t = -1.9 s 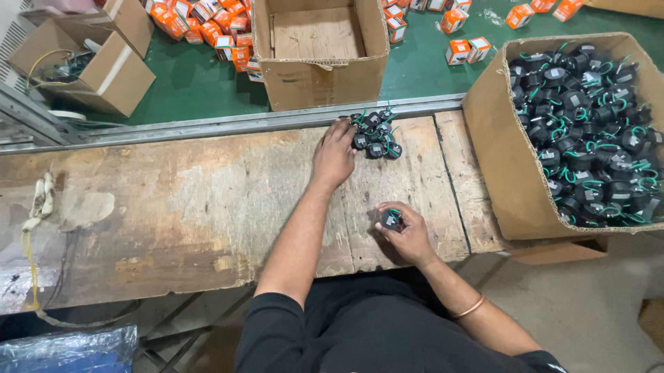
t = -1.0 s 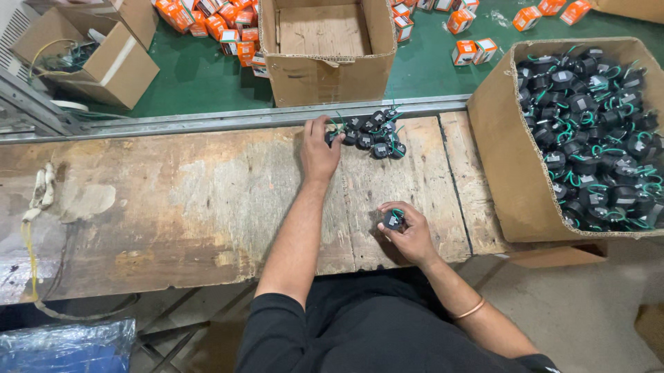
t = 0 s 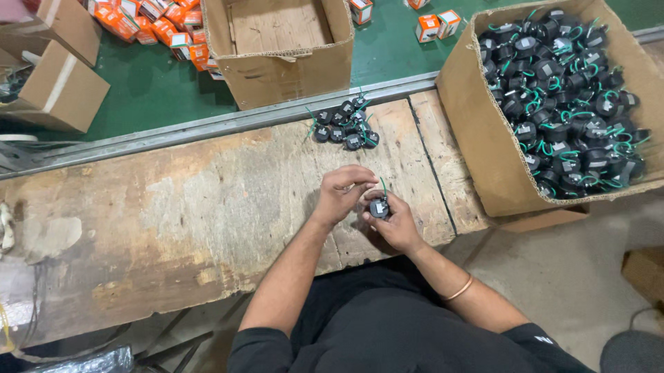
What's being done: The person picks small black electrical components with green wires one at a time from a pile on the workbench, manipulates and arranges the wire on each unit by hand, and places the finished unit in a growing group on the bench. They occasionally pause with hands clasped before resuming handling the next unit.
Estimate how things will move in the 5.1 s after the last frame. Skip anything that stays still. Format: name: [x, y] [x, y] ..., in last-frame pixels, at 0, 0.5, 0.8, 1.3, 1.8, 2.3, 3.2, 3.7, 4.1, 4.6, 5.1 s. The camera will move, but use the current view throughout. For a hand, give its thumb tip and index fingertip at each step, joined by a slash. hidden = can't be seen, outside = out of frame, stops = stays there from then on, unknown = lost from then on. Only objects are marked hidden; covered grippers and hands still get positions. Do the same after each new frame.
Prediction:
black component with green wire: [379, 208] [373, 211] [373, 211] [390, 196] [484, 197] [660, 109] hidden hidden hidden hidden hidden
black component with green wire: [322, 134] [322, 134] [322, 134] [322, 134] [322, 134] [321, 134] [326, 160] [375, 196] [375, 197] [380, 201] [385, 196]
black component with green wire: [337, 134] [337, 134] [337, 134] [337, 134] [337, 134] [337, 134] [337, 134] [337, 134] [337, 134] [337, 134] [354, 178]
left hand: [374, 186]/[377, 179] [369, 199]/[375, 195] [375, 209]/[369, 199] [362, 180]/[356, 174] [316, 151]/[294, 128] [325, 142]/[315, 122] [321, 148]/[320, 141] [380, 181]/[383, 173] [382, 184]/[374, 179] [330, 147]/[319, 121] [361, 166]/[361, 160]
right hand: [365, 215]/[368, 199] [357, 221]/[363, 203] [358, 217]/[364, 204] [372, 210]/[380, 188] [482, 215]/[471, 206] [639, 116]/[645, 92] [369, 214]/[372, 175] [372, 203]/[369, 186] [371, 206]/[372, 184] [371, 209]/[374, 188] [377, 202]/[387, 168]

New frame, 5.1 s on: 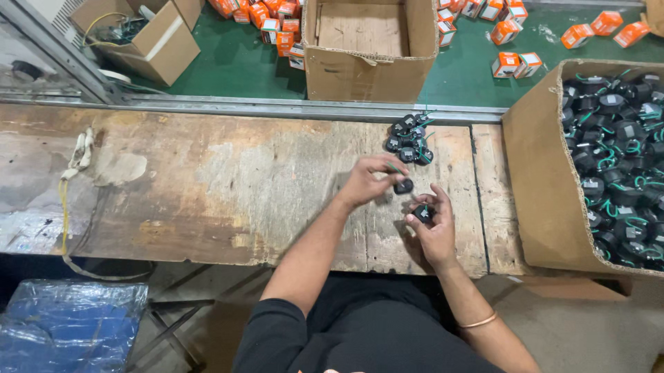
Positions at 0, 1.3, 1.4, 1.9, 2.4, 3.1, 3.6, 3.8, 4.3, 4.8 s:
black component with green wire: [404, 186] [422, 219] [413, 224] [424, 219] hidden hidden hidden hidden hidden hidden
black component with green wire: [393, 144] [393, 144] [393, 144] [379, 161] [419, 214] [429, 205] [426, 208] [422, 214] [449, 203] [414, 242]
left hand: [403, 180]/[405, 174] [397, 150]/[388, 134] [398, 154]/[392, 129] [391, 158]/[392, 149] [424, 199]/[432, 194] [421, 196]/[431, 188] [417, 205]/[423, 196] [424, 208]/[417, 198] [409, 169]/[403, 162] [417, 176]/[420, 139]
right hand: [407, 219]/[426, 189] [407, 223]/[416, 207] [402, 229]/[408, 207] [411, 215]/[413, 204] [407, 219]/[416, 201] [420, 210]/[426, 192] [416, 213]/[422, 196] [410, 218]/[417, 200] [436, 212]/[444, 201] [390, 247]/[402, 240]

